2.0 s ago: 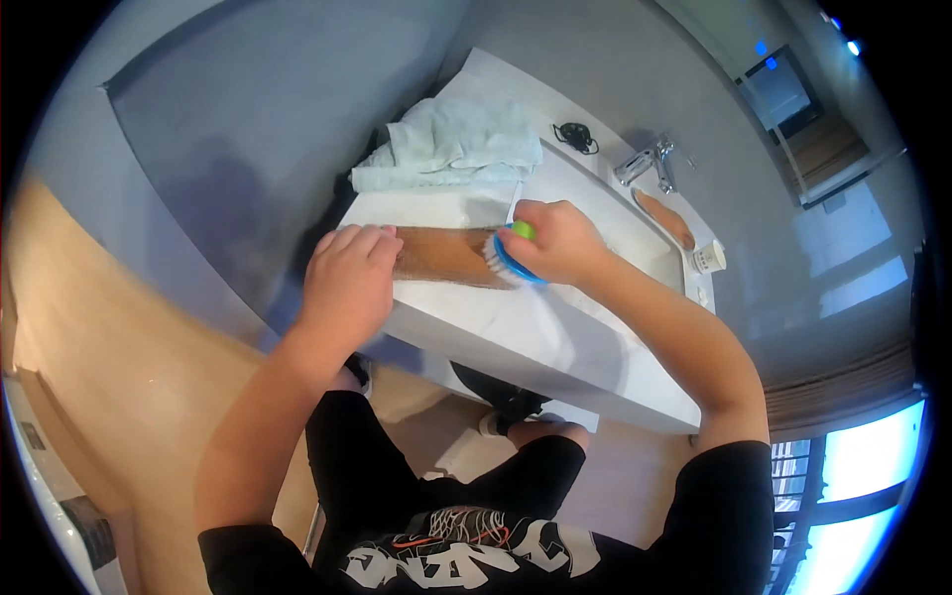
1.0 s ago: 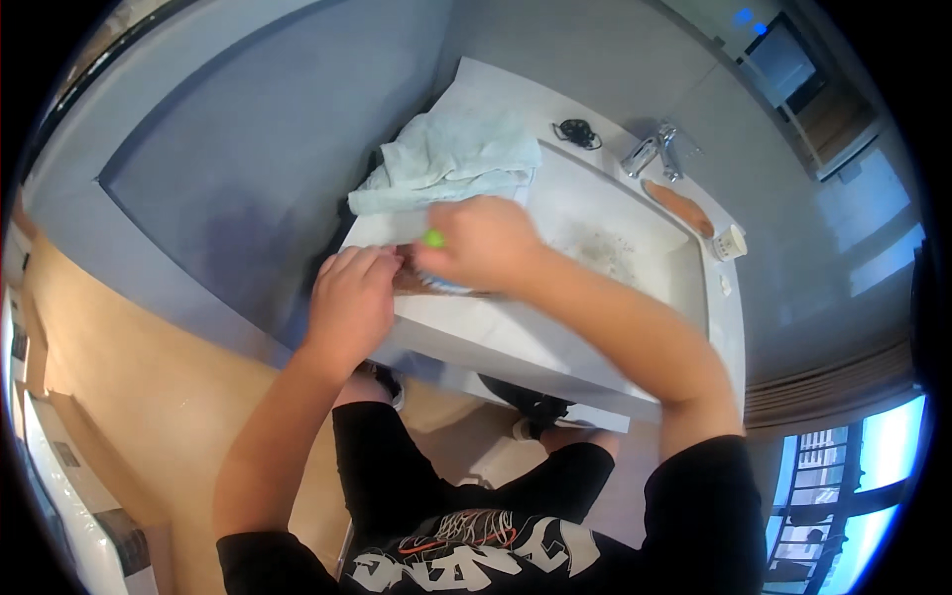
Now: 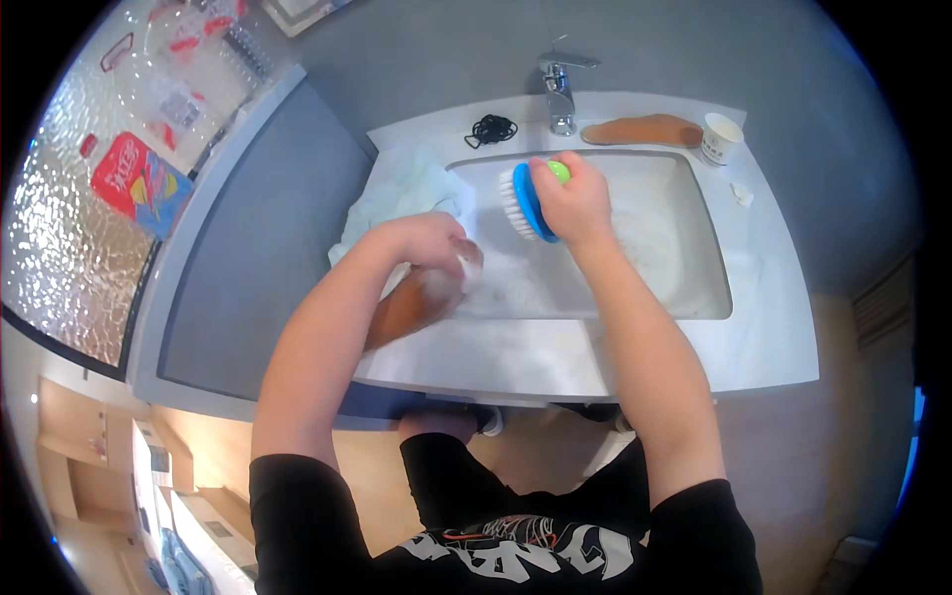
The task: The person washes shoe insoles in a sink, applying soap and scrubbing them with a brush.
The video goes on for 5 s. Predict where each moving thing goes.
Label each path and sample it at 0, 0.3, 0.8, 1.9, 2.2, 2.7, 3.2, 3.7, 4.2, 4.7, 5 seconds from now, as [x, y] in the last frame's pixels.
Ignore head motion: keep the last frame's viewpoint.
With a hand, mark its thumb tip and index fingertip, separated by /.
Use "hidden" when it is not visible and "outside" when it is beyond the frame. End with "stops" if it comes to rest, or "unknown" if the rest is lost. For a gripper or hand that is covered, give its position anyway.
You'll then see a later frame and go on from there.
blue scrub brush with green handle: [531, 199] [532, 208] [538, 201] [332, 316] [411, 310] [384, 305] [381, 313] [404, 304] [373, 290] [369, 322] [405, 302]
brown shoe insole: [416, 300] [409, 285] [441, 224] [389, 334] [391, 323] [389, 321] [379, 325] [384, 313] [385, 322] [378, 336] [384, 322]
left hand: [453, 288]/[452, 264] [420, 222]/[416, 209] [397, 136]/[397, 155] [381, 357]/[341, 325] [386, 354]/[350, 324] [383, 343]/[350, 314] [382, 341]/[349, 311] [378, 343]/[347, 313] [386, 349]/[348, 319] [402, 350]/[352, 313] [407, 351]/[354, 309]
right hand: [533, 164]/[547, 174] [530, 170]/[545, 177] [537, 162]/[552, 174] [327, 319]/[346, 306] [384, 301]/[402, 287] [369, 294]/[386, 278] [359, 298]/[380, 282] [387, 296]/[405, 282] [339, 279]/[359, 264] [360, 304]/[376, 290] [385, 294]/[402, 279]

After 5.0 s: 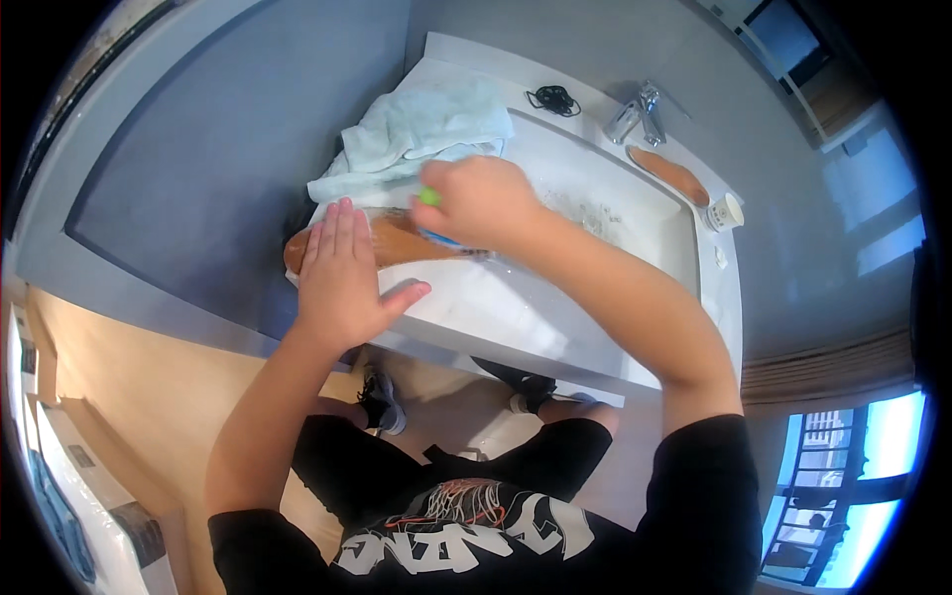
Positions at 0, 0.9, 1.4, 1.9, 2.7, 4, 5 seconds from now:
blue scrub brush with green handle: [439, 228] [371, 237] [373, 238] [410, 237] [431, 228] [388, 248] [487, 241]
brown shoe insole: [393, 241] [367, 255] [369, 255] [375, 236] [386, 232] [378, 254] [412, 238]
left hand: [409, 284]/[359, 212] [355, 269]/[343, 221] [356, 275]/[340, 236] [352, 271]/[335, 235] [359, 266]/[336, 234] [379, 274]/[333, 233] [384, 267]/[341, 225]
right hand: [421, 209]/[443, 200] [359, 218]/[376, 200] [357, 216]/[376, 197] [393, 222]/[414, 202] [407, 212]/[428, 195] [373, 222]/[402, 212] [462, 221]/[483, 213]

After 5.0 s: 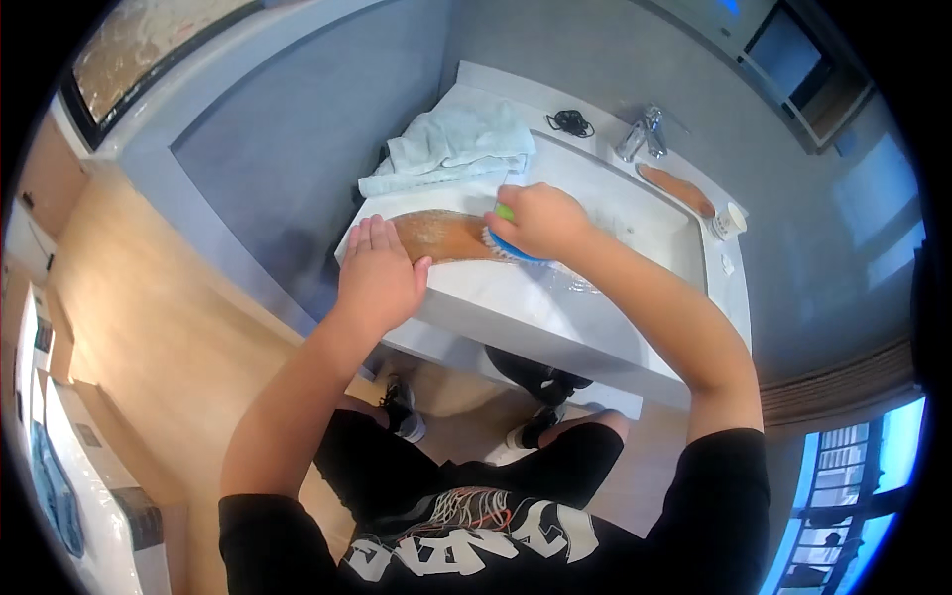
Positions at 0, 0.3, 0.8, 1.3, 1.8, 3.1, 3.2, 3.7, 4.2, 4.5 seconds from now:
blue scrub brush with green handle: [510, 239] [509, 203] [499, 235] [510, 235] [482, 221] [446, 223] [464, 231] [495, 235] [512, 234] [478, 231]
brown shoe insole: [446, 237] [429, 233] [436, 230] [438, 235] [434, 238] [423, 245] [424, 238] [436, 238] stops
left hand: [421, 260]/[385, 222] [396, 256]/[362, 224] [424, 251]/[398, 208] [423, 254]/[401, 210] [420, 256]/[398, 210] [417, 259]/[399, 212] [414, 258]/[397, 210] [415, 259]/[398, 210] [425, 255]/[403, 208] [425, 257]/[402, 211]
right hand: [489, 221]/[507, 216] [484, 177]/[503, 177] [468, 215]/[482, 212] [486, 208]/[505, 210] [461, 192]/[480, 193] [441, 201]/[462, 197] [452, 208]/[472, 205] [481, 216]/[498, 215] [484, 213]/[501, 209] [465, 208]/[487, 205]

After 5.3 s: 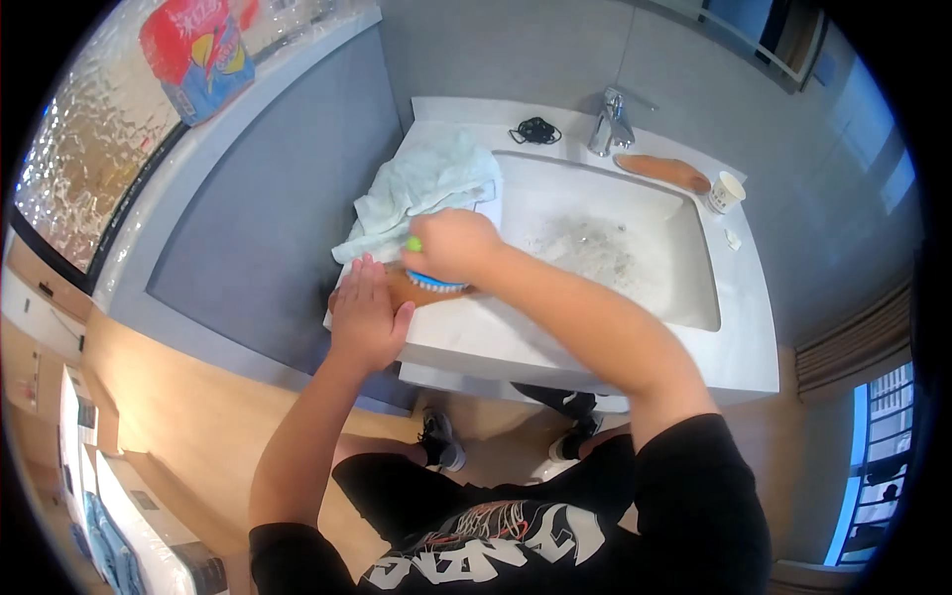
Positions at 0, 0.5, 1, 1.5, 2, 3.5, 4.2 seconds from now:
blue scrub brush with green handle: [430, 272] [619, 222] [619, 246] [596, 251] [426, 299] [501, 305] [472, 298]
brown shoe insole: [405, 289] [416, 276] [419, 274] [419, 293] [420, 315] [447, 297] [437, 296]
left hand: [403, 309]/[373, 267] [396, 302]/[371, 260] [420, 275]/[416, 261] [421, 292]/[399, 275] [390, 278]/[385, 272] [403, 269]/[395, 265] [402, 270]/[394, 267]
right hand: [414, 252]/[435, 243] [609, 194]/[622, 199] [623, 218]/[629, 226] [590, 225]/[603, 224] [400, 285]/[415, 272] [476, 291]/[496, 279] [448, 285]/[470, 270]

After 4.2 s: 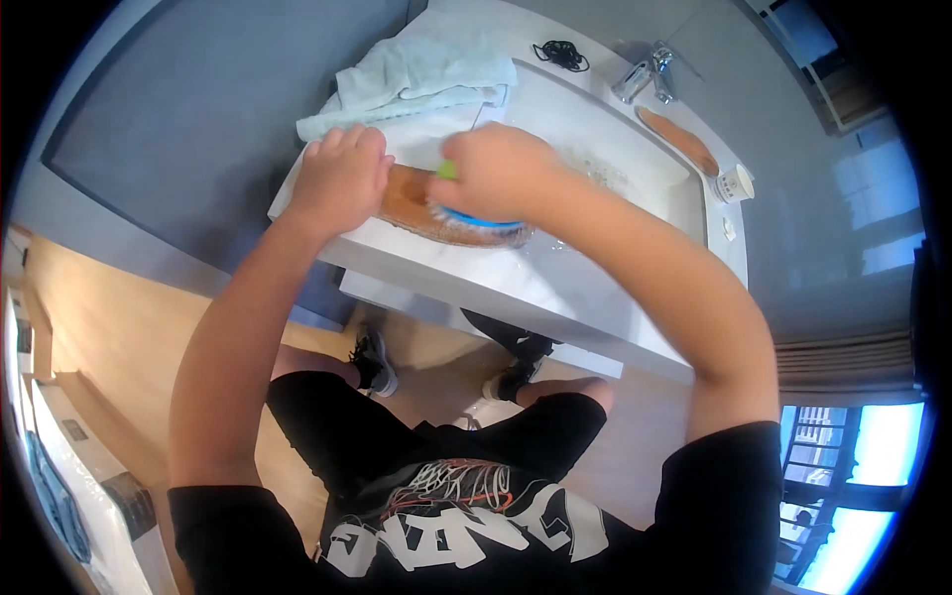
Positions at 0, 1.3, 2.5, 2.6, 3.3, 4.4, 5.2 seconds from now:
blue scrub brush with green handle: [469, 211] [605, 159] [659, 156] stops
brown shoe insole: [418, 201] [402, 201] hidden hidden [553, 153] [566, 176] [570, 167]
left hand: [382, 163]/[372, 157] [342, 196]/[336, 169] [524, 202]/[526, 188] [531, 200]/[528, 186] [546, 160]/[531, 160] [548, 187]/[553, 177] [562, 186]/[555, 177]
right hand: [445, 189]/[471, 178] [619, 133]/[618, 144] [674, 141]/[667, 152] stops

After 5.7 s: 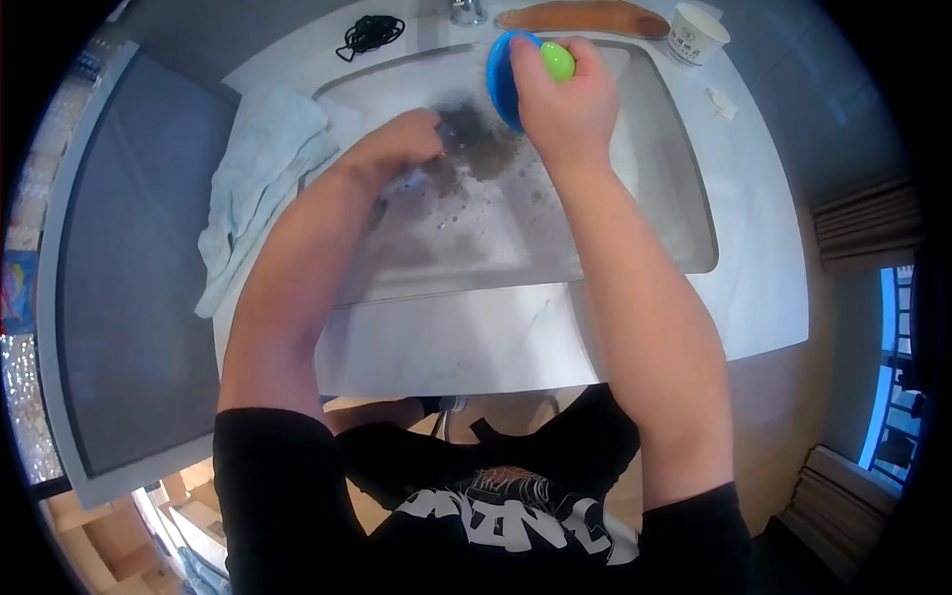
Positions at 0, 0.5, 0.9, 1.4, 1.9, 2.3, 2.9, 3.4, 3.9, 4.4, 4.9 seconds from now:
blue scrub brush with green handle: [510, 80] [506, 81] [521, 82] [517, 92] [512, 93] [507, 95] [487, 98] [489, 100] [494, 94] [519, 88] [512, 85]
brown shoe insole: [442, 141] [390, 179] hidden hidden hidden hidden hidden hidden hidden hidden [462, 159]
light blue towel: [262, 174] [262, 174] [253, 170] [229, 293] [301, 337] [348, 356] [371, 322] [275, 168] [240, 99] [256, 125] [256, 125]
left hand: [438, 153]/[441, 139] [427, 139]/[417, 111] [268, 197]/[250, 167] [245, 306]/[218, 299] [390, 304]/[335, 275] [472, 338]/[420, 287] [341, 271]/[344, 269] [216, 102]/[248, 110] [218, 71]/[205, 79] [457, 210]/[429, 177] [442, 182]/[441, 158]
right hand: [519, 43]/[540, 59] [509, 44]/[540, 51] [516, 43]/[542, 48] [509, 48]/[532, 55] [507, 48]/[531, 56] [505, 52]/[528, 62] [484, 60]/[509, 68] [488, 69]/[511, 81] [495, 63]/[520, 66] [523, 49]/[543, 66] [522, 49]/[537, 68]

